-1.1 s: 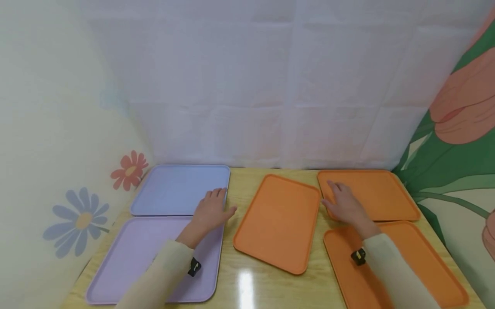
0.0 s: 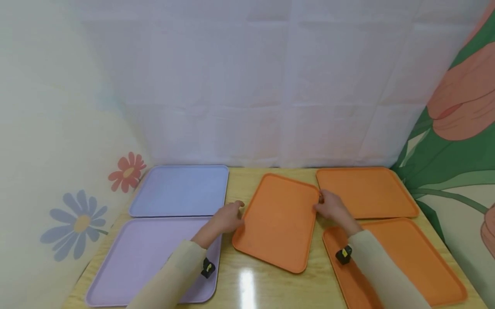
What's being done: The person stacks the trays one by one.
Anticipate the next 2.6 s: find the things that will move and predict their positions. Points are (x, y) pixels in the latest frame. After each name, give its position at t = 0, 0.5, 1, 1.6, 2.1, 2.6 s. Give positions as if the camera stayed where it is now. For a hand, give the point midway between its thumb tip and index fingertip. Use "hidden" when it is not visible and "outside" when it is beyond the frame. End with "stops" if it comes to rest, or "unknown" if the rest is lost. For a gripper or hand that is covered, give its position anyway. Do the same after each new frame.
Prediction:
left hand: (227, 212) (226, 217) (227, 226) (229, 230) stops
right hand: (300, 202) (296, 203) (290, 194) (288, 193) (293, 190) (316, 191)

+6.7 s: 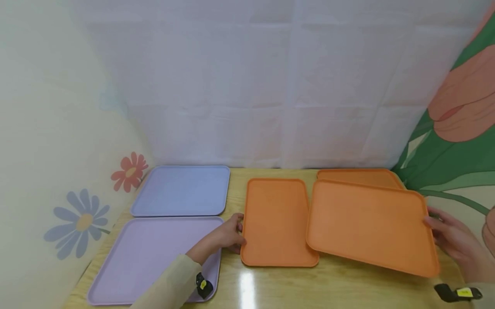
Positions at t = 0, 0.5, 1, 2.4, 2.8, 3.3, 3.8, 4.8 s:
orange plastic tray: hidden hidden hidden (293, 216) (285, 201) (276, 187) (277, 186) (282, 187)
left hand: (230, 228) (229, 228) (229, 223) (226, 205) (218, 202) (216, 197) (220, 197) (229, 204)

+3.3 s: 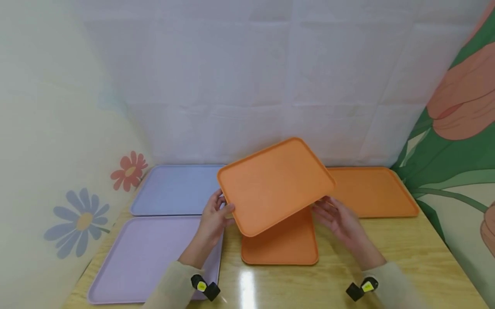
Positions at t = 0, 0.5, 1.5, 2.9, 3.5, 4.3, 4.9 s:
orange plastic tray: (276, 185) (276, 184) (281, 186) (280, 221) (280, 220) (280, 214) (281, 208)
left hand: (216, 196) (219, 196) (228, 203) (226, 207) (227, 207) (228, 204) (231, 198)
right hand: (310, 197) (296, 197) (296, 195) (299, 203) (298, 202) (297, 197) (296, 192)

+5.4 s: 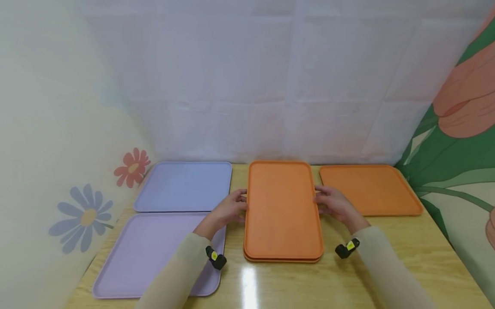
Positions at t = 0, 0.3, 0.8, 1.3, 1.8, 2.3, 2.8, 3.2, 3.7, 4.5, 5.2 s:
right hand: (296, 191) (295, 194) (294, 196) (294, 200) (306, 193) (345, 192) unknown

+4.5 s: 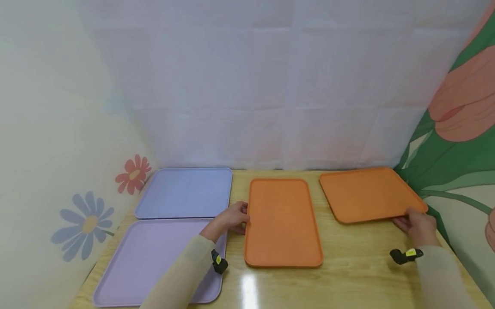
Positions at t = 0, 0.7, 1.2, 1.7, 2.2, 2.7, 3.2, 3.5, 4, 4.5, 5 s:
orange plastic tray: (370, 194) (370, 193) (371, 192) (365, 189) (349, 192) (334, 198) (318, 207) (308, 213) (298, 224) (292, 225) (287, 222)
left hand: (235, 212) (235, 212) (235, 212) (235, 212) (235, 212) (235, 212) (231, 201) (236, 202) (243, 211) (239, 219) (235, 220)
right hand: (390, 209) (384, 202) (386, 202) (383, 200) (372, 198) (359, 197) (345, 196) (336, 195) (324, 198) (315, 193) (305, 188)

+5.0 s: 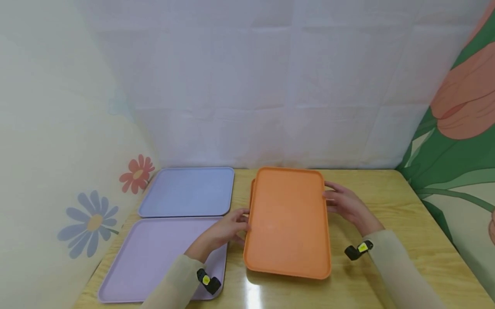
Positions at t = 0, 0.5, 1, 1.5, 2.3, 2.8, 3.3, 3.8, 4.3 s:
left hand: (237, 218) (236, 218) (236, 218) (235, 216) (234, 219) (228, 217) (187, 215) (147, 220) (129, 222)
right hand: (306, 187) (301, 186) (297, 184) (296, 184) (294, 188) (293, 193) stops

